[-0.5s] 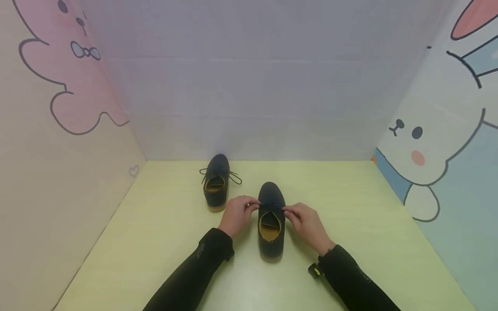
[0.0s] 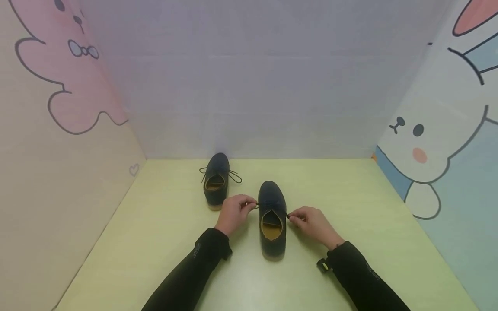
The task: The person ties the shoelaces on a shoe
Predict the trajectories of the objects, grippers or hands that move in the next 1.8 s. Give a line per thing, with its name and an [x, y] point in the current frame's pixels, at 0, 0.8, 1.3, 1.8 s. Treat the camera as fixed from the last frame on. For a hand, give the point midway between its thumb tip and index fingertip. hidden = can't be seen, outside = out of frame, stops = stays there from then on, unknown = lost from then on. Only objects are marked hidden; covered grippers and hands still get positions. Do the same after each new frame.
left hand: [255, 202] [259, 206] [245, 209] [262, 196]
right hand: [289, 216] [283, 207] [295, 207] [295, 213]

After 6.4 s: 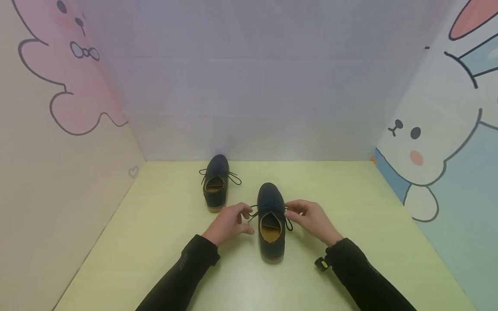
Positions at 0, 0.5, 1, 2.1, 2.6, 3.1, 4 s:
left hand: [252, 222] [249, 217] [236, 218] [257, 206] [246, 210] [239, 211] [275, 243]
right hand: [285, 210] [289, 207] [298, 205] [284, 213] [292, 214] [295, 220] [298, 212]

